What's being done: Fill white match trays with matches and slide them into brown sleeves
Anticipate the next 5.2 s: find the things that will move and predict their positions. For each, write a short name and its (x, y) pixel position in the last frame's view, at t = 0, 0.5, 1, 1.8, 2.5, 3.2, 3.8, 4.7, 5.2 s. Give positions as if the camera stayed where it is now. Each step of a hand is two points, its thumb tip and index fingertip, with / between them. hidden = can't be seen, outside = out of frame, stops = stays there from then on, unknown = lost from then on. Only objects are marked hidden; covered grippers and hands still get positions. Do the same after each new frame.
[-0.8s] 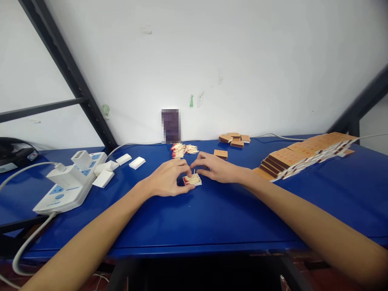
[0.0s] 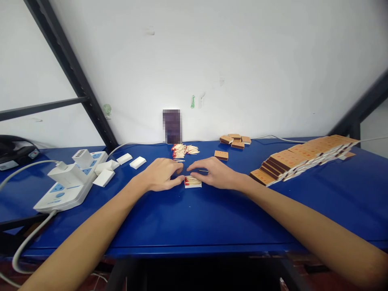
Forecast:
left hand: (184, 178)/(176, 178) (191, 181)/(179, 180) (191, 187)/(183, 179) (188, 189)/(181, 183) (192, 180)/(183, 181) (192, 177)/(180, 187) (193, 178)/(180, 188) (176, 162)/(177, 159) (176, 163)/(176, 161)
right hand: (194, 173)/(188, 173) (203, 167)/(206, 171) (195, 179)/(196, 178) (194, 179)/(193, 179) (196, 172)/(196, 177) (195, 180)/(195, 179) (196, 178)/(192, 176) (190, 187)/(189, 176) (191, 172)/(186, 166)

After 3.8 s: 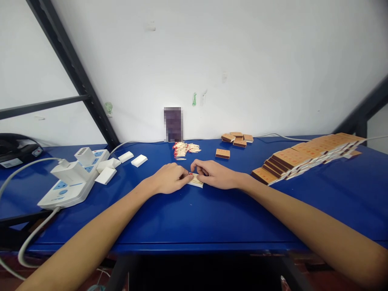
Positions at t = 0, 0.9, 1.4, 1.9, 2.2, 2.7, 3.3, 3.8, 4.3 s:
small bunch of red-tipped matches: hidden hidden (181, 159) (179, 158) (180, 161) (189, 169) stops
left hand: (194, 176)/(181, 186) (177, 160)/(178, 158) (177, 162)/(178, 159) (177, 162)/(177, 157) (178, 165)/(179, 161) (182, 173)/(185, 167) (182, 171)/(187, 171) stops
right hand: (197, 176)/(194, 175) (192, 185)/(190, 174) (192, 170)/(188, 164) (183, 159)/(181, 155) (185, 160)/(183, 160) (194, 171)/(192, 169) (194, 172)/(194, 173) (195, 170)/(193, 171) (194, 169)/(192, 171)

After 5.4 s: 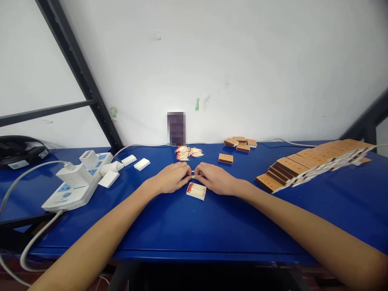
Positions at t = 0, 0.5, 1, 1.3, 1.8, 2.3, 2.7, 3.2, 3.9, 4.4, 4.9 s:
small bunch of red-tipped matches: (193, 175) (196, 180) (196, 181) (197, 183) (195, 182) (192, 183) (184, 184) (183, 174) (194, 170) (194, 180) hidden
left hand: (192, 177)/(189, 178) (195, 182)/(191, 183) (190, 180)/(193, 179) (193, 181)/(193, 182) (193, 184)/(194, 183) (189, 183)/(187, 184) (178, 187)/(179, 188) (177, 179)/(177, 181) (194, 170)/(190, 174) (193, 177)/(191, 180) (196, 183)/(191, 186)
right hand: (195, 176)/(197, 178) (199, 181)/(201, 185) (202, 181)/(204, 184) (197, 188)/(199, 185) (203, 189)/(201, 188) (203, 201)/(204, 191) (200, 192)/(195, 187) (200, 190)/(196, 178) (198, 186)/(201, 182) (196, 183)/(197, 181) (195, 186)/(196, 181)

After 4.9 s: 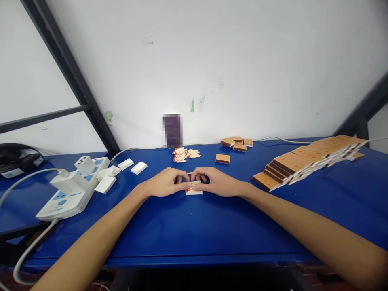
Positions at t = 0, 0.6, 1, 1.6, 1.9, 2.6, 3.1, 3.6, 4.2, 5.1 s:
brown matchbox sleeve: (223, 158) (223, 158) (223, 158) (223, 158) (223, 158) (223, 158) (223, 158) (223, 158) (215, 167) (208, 182)
left hand: (193, 186)/(188, 188) (194, 185)/(189, 187) (193, 183)/(188, 188) (194, 198)/(189, 189) (193, 201)/(192, 188) (194, 180)/(188, 186) (195, 185)/(187, 188) (197, 187)/(188, 188) (198, 199)/(195, 188) (191, 189)/(188, 183)
right hand: (192, 188)/(193, 183) (193, 186)/(192, 183) (193, 184)/(193, 183) (193, 185)/(192, 182) (193, 190)/(192, 184) (194, 185)/(192, 182) (195, 187)/(189, 176) (205, 170)/(197, 171) (213, 171)/(207, 166) (207, 187)/(198, 174)

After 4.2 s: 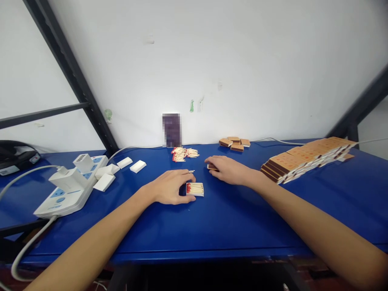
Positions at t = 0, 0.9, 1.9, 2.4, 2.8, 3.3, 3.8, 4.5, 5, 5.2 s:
white match tray: (195, 189) (190, 181) (189, 183) hidden hidden hidden hidden hidden hidden hidden
brown matchbox sleeve: (213, 167) (207, 180) (198, 183) (196, 187) (259, 182) (264, 177) stops
white match tray: (138, 167) (138, 167) (138, 167) (138, 167) (142, 164) (155, 167) (193, 189) (190, 188) stops
left hand: (196, 197)/(194, 186) (190, 187)/(187, 182) (196, 195)/(198, 172) (190, 193)/(193, 173) (146, 167)/(143, 159) (159, 171)/(164, 169) (196, 188)/(204, 183) (177, 167)/(182, 162) (184, 174)/(189, 172) (184, 173)/(188, 170)
right hand: (211, 170)/(205, 165) (205, 186)/(196, 173) (194, 192)/(188, 181) (196, 193)/(192, 194) (256, 185)/(246, 178) (261, 181)/(263, 181) (220, 160)/(218, 159) (221, 144)/(218, 139) (216, 154)/(209, 152) (211, 168)/(203, 165)

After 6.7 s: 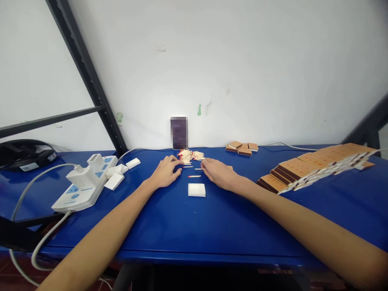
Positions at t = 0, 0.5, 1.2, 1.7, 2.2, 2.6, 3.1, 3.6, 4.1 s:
red-tipped match: (198, 169) (192, 164) (192, 168) (192, 170) (193, 174) (194, 177) stops
left hand: (182, 169)/(185, 165) (182, 154)/(185, 151) (188, 151)/(190, 152) (187, 153)/(190, 153) (183, 169)/(187, 170) (179, 170)/(182, 171) stops
right hand: (204, 168)/(203, 170) (197, 170)/(193, 170) (198, 167)/(192, 165) (197, 168)/(192, 166) (197, 172)/(198, 175) (196, 175)/(197, 177) (196, 161)/(190, 155) (195, 160)/(190, 156) (201, 162)/(196, 161)

